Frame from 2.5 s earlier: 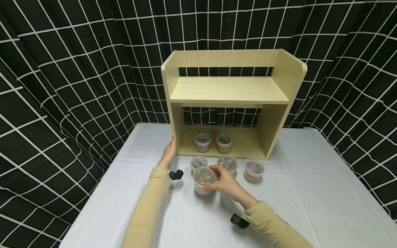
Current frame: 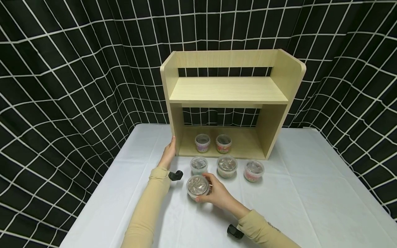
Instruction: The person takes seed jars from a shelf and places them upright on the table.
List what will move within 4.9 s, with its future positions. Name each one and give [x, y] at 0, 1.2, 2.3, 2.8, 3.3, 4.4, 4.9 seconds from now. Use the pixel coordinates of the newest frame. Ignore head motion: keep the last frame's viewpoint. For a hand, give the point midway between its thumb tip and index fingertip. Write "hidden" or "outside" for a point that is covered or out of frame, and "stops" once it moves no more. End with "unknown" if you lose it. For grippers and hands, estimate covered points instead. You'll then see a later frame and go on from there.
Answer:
right hand: [203, 186] [217, 150] [228, 136] [228, 143] [228, 143] [228, 144] [230, 139]

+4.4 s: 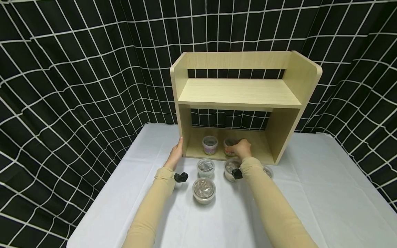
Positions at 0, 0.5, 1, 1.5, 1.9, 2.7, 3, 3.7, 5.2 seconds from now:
clear seed jar with red label: [231, 146] [232, 144] [235, 141] [236, 149] [235, 162] [237, 187] [237, 191] stops
right hand: [236, 147] [238, 142] [243, 140] [243, 147] [242, 161] [243, 186] [243, 191] [242, 193] [241, 179]

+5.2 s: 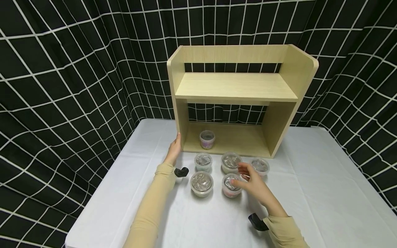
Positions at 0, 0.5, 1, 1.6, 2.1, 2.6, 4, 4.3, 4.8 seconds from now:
right hand: [238, 172] [235, 153] [230, 140] [223, 134] [220, 136] [216, 137] [212, 139] [211, 139] [213, 132]

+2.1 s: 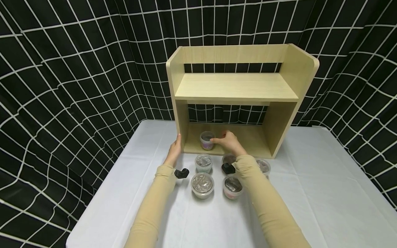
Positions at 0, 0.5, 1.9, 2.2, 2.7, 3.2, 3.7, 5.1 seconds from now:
clear seed jar with purple label: [207, 141] [208, 140] [208, 140] [208, 140] [209, 134] [214, 128] [228, 129] [261, 171]
right hand: [220, 136] [216, 137] [212, 139] [212, 140] [213, 132] [219, 126] [234, 128] [268, 169]

